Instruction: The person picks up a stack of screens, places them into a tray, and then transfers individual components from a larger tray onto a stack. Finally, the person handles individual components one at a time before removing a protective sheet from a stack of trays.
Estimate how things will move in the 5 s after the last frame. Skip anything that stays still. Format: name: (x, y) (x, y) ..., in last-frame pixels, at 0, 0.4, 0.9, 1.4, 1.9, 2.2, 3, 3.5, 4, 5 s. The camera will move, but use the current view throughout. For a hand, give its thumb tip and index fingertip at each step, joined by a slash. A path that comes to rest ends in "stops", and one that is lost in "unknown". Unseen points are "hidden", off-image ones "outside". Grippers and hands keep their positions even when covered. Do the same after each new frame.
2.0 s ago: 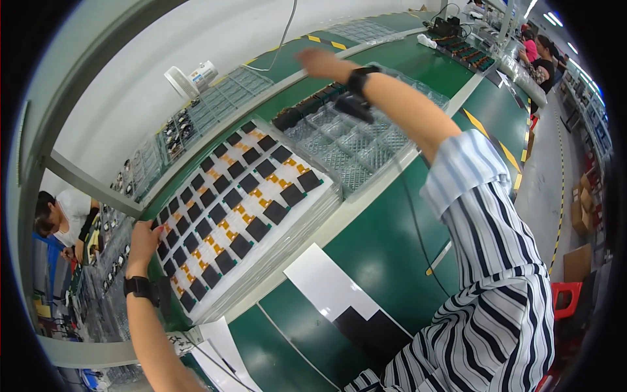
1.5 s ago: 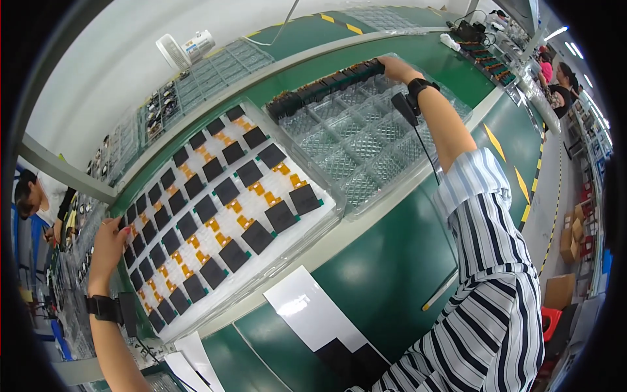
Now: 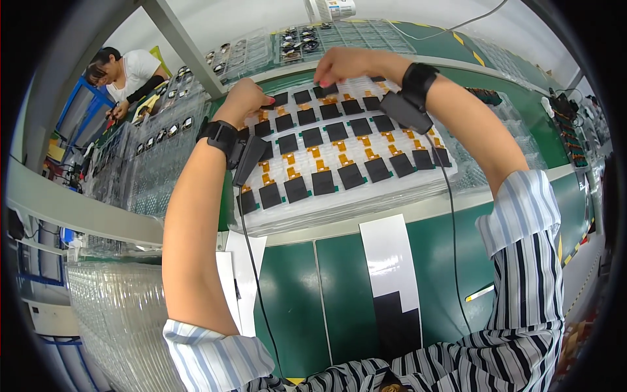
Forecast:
stack of black screens with orange cables: (266, 103) (251, 81) (285, 84) (273, 96) (265, 98) (262, 98) (259, 107) (257, 97) (297, 89) (330, 136)
small bunch of black screens with orange cables: (329, 88) (329, 75) (330, 71) (322, 82) (322, 81) (324, 87) (288, 82) (279, 72) hidden hidden
left hand: (270, 100)/(259, 103) (254, 72)/(258, 76) (286, 70)/(295, 72) (279, 81)/(287, 78) (270, 83)/(277, 80) (266, 83)/(273, 80) (259, 93)/(268, 89) (253, 79)/(268, 77) (292, 70)/(304, 75) (305, 108)/(340, 112)
right hand: (321, 80)/(317, 77) (328, 71)/(324, 69) (308, 64)/(307, 61) (329, 71)/(322, 74) (325, 81)/(328, 75) (319, 86)/(319, 80) (285, 82)/(286, 79) (277, 73)/(274, 67) (377, 73)/(371, 67) (331, 122)/(324, 112)

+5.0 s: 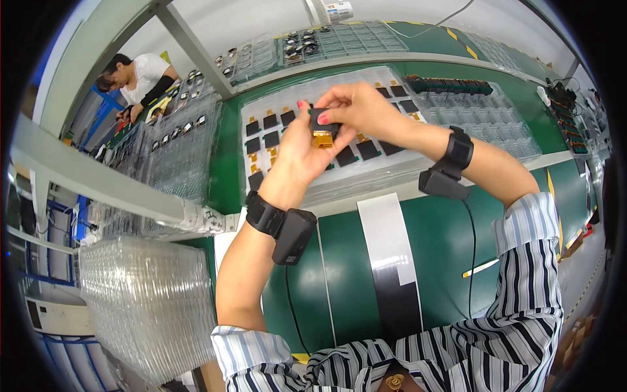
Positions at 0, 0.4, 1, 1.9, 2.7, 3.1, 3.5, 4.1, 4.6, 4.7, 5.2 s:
stack of black screens with orange cables: (323, 123) (339, 246) (337, 275) (334, 273) (332, 274) (331, 273) (331, 273) (330, 270) (340, 260) (341, 262) (345, 266)
small bunch of black screens with orange cables: hidden (291, 130) (261, 138) (317, 115) (359, 106) (379, 99) (399, 103) (415, 92) hidden hidden hidden
left hand: (301, 102)/(332, 103) (316, 213)/(345, 221) (328, 249)/(349, 262) (327, 248)/(345, 260) (324, 249)/(343, 260) (323, 249)/(342, 260) (323, 248)/(341, 261) (318, 246)/(339, 256) (317, 239)/(351, 240) (316, 242)/(348, 240) (350, 278)/(342, 239)
right hand: (323, 111)/(317, 104) (284, 120)/(283, 117) (257, 136)/(254, 127) (316, 113)/(316, 106) (357, 100)/(360, 96) (378, 96)/(383, 94) (395, 97)/(398, 96) (412, 90)/(407, 82) (352, 258)/(345, 244) (355, 260)/(349, 247) (356, 274)/(349, 261)

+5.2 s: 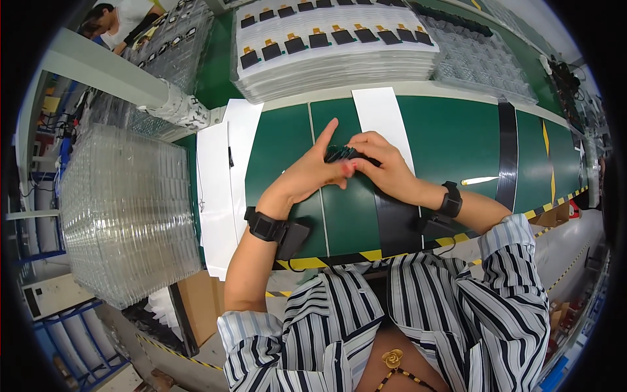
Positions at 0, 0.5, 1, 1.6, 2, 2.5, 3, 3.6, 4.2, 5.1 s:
stack of black screens with orange cables: (342, 154) (339, 173) (323, 160) (330, 152) (331, 150) (336, 146) (333, 146) (322, 142) (307, 128) (306, 134)
left hand: (349, 161)/(339, 130) (347, 178)/(322, 115) (335, 170)/(305, 116) (333, 163)/(310, 112) (337, 163)/(310, 110) (336, 162)/(318, 110) (332, 159)/(312, 108) (315, 140)/(335, 139) (309, 132)/(315, 131) (303, 141)/(307, 129)
right hand: (354, 164)/(347, 149) (349, 183)/(336, 162) (341, 167)/(330, 145) (342, 165)/(328, 139) (346, 165)/(332, 127) (351, 164)/(337, 118) (349, 160)/(332, 125) (340, 150)/(322, 125) (332, 157)/(317, 127) (327, 146)/(318, 135)

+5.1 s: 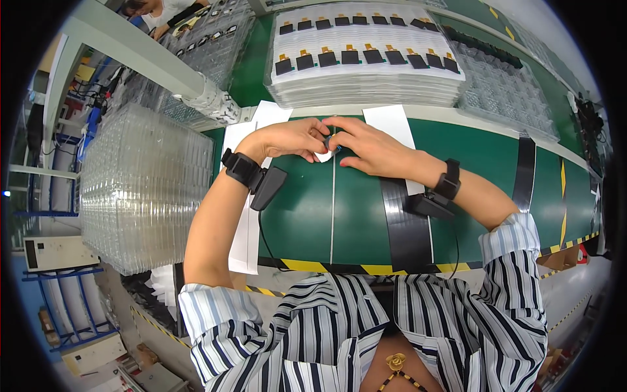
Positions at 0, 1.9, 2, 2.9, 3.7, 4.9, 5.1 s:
stack of black screens with orange cables: (284, 66) (288, 73) (274, 65) (326, 79) (363, 99) (392, 145) (394, 141)
small bunch of black screens with orange cables: (305, 61) (302, 62) (303, 54) (367, 57) hidden hidden hidden
small bunch of black screens with orange cables: hidden hidden hidden hidden (390, 52) (448, 65) (449, 64)
left hand: (324, 149)/(329, 139) (290, 63)/(275, 67) (275, 50)/(273, 58) (322, 62)/(333, 63) (351, 73)/(374, 80) (382, 119)/(405, 130) (380, 113)/(406, 125)
right hand: (346, 157)/(338, 145) (312, 58)/(313, 52) (314, 60)/(316, 55) (381, 64)/(377, 53) (399, 61)/(394, 50) (451, 68)/(450, 57) (454, 69)/(450, 57)

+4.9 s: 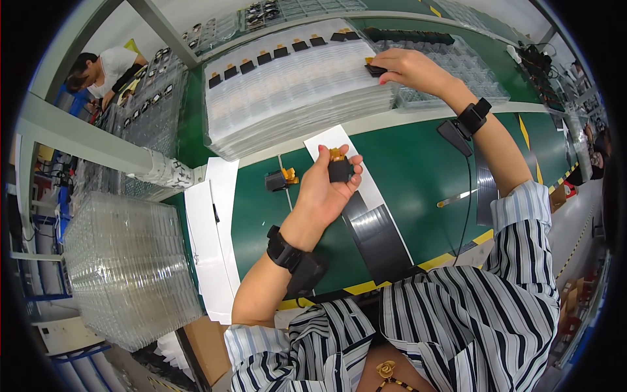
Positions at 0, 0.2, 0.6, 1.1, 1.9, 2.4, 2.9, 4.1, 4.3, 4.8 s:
stack of black screens with orange cables: (339, 169) (340, 164) (342, 150) (335, 182) (335, 193) (330, 204) (336, 209) (303, 218) (295, 217) (284, 209)
small bunch of black screens with orange cables: (376, 70) (377, 68) (350, 97) (348, 147) hidden hidden hidden hidden hidden hidden
left hand: (322, 147)/(347, 151) (319, 142)/(348, 146) (319, 133)/(346, 134) (312, 162)/(337, 159) (307, 164)/(338, 167) (333, 203)/(299, 168) (328, 218)/(313, 175) (306, 226)/(300, 212) (296, 225)/(291, 210) (272, 222)/(263, 197)
right hand: (381, 72)/(377, 61) (383, 72)/(377, 60) (363, 106)/(358, 93) (358, 158)/(351, 141) (346, 185)/(335, 173) (342, 212)/(331, 196) (341, 216)/(332, 203) (318, 218)/(309, 212) (310, 219)/(303, 213) (308, 215)/(296, 205)

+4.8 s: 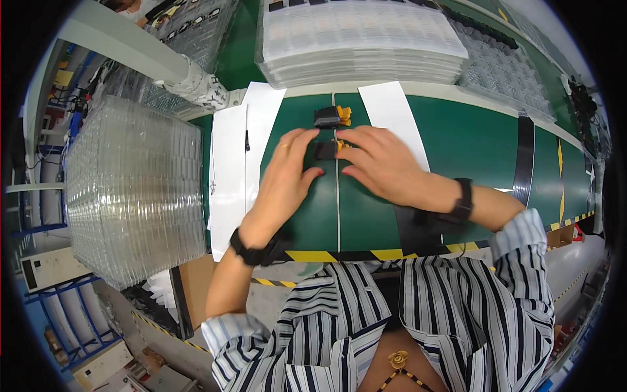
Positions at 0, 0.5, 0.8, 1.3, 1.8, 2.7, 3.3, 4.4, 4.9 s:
stack of black screens with orange cables: hidden hidden (276, 11) (271, 4) (312, 15) (349, 10) (362, 13) (362, 21) (351, 19)
small bunch of black screens with orange cables: hidden hidden (313, 6) outside outside (391, 1) hidden hidden hidden
left hand: (313, 162)/(312, 132) (264, 6)/(259, 11) (279, 14)/(263, 16) outside/(277, 3) (313, 5)/(322, 7) (350, 2)/(358, 4) outside/(372, 5) (349, 2)/(373, 14) (340, 3)/(362, 12)
right hand: (355, 163)/(348, 149) outside (313, 9)/(322, 4) (308, 0)/outside outside (401, 1)/outside (386, 14)/(380, 1) (416, 13)/(414, 10) (421, 11)/(424, 10)

